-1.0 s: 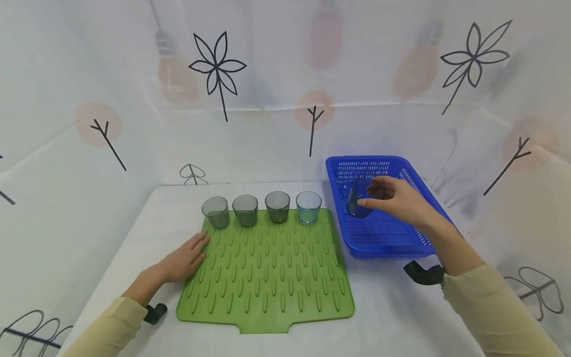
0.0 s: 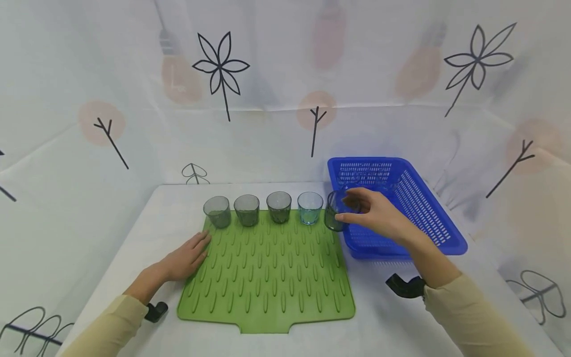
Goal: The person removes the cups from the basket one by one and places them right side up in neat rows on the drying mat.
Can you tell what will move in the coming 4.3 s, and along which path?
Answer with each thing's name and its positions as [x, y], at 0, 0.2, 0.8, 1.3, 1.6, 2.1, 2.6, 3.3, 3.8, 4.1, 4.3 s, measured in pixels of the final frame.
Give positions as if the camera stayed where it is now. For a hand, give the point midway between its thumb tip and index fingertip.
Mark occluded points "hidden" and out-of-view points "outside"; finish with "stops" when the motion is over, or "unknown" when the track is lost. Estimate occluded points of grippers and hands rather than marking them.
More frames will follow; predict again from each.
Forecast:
dark grey glass cup: [339, 211] [331, 212] [314, 221] [310, 226] [310, 229] [312, 232] stops
right hand: [351, 204] [342, 206] [321, 214] [317, 219] [318, 223] [321, 225] [321, 225] [323, 224] [323, 220] [325, 217] [329, 214]

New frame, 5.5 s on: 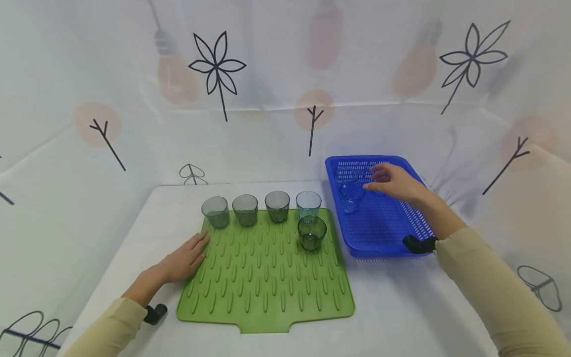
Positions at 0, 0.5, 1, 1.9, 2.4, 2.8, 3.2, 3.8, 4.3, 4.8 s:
right hand: [376, 178] [371, 185] [366, 194] [361, 194] [360, 194] [362, 192] [363, 190] stops

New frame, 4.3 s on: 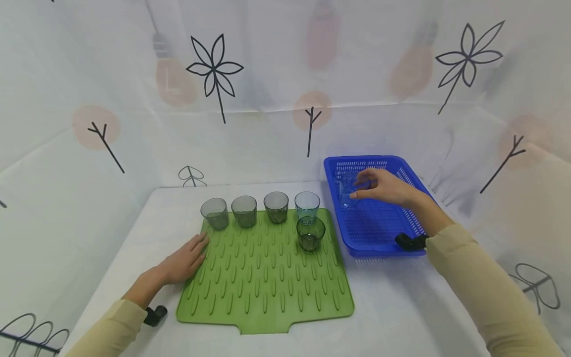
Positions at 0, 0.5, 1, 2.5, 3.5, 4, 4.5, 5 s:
light blue glass cup: [350, 189] [348, 190] [339, 194] [280, 221] [272, 234] [270, 233] stops
right hand: [362, 187] [360, 187] [348, 191] [287, 217] [284, 229] unknown

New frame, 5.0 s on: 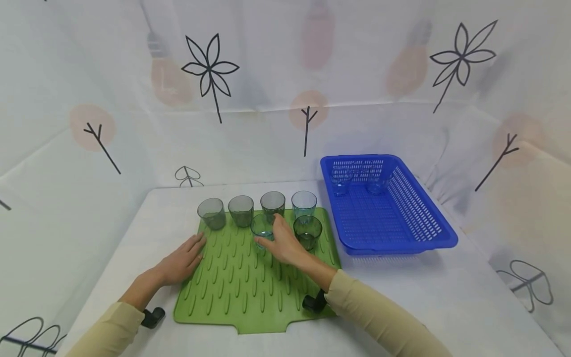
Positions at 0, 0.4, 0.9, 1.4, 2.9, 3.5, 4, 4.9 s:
right hand: [273, 224] [272, 225] [273, 225] [290, 222] [364, 177] [362, 171] [358, 175] [355, 174]

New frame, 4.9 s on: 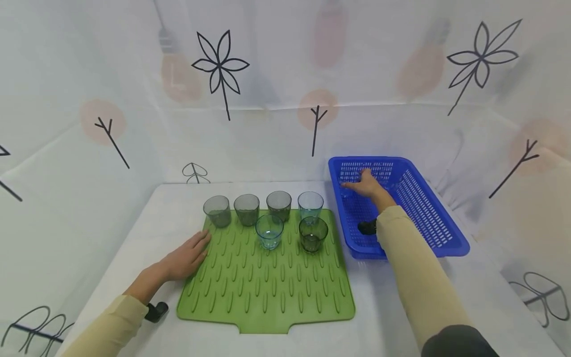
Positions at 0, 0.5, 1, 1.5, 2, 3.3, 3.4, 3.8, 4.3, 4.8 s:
light blue glass cup: [350, 184] [348, 183] [352, 179] [357, 178] [358, 179] [334, 195] [330, 197] [312, 204] [290, 215] [265, 228]
right hand: [363, 176] [360, 176] [364, 171] [370, 170] [371, 172] [345, 190] [341, 192] [324, 199] [298, 212] [273, 224]

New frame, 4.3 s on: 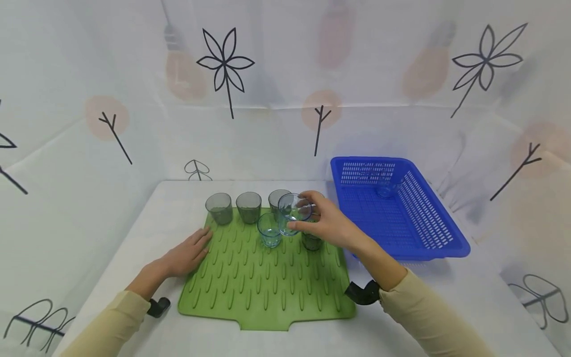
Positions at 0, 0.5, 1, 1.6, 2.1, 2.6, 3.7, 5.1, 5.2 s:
light blue glass cup: [293, 213] [268, 226] [239, 241] [229, 237] stops
right hand: [300, 211] [275, 223] [247, 237] [239, 232] [238, 229] [238, 231] [254, 234] [364, 194] [371, 192]

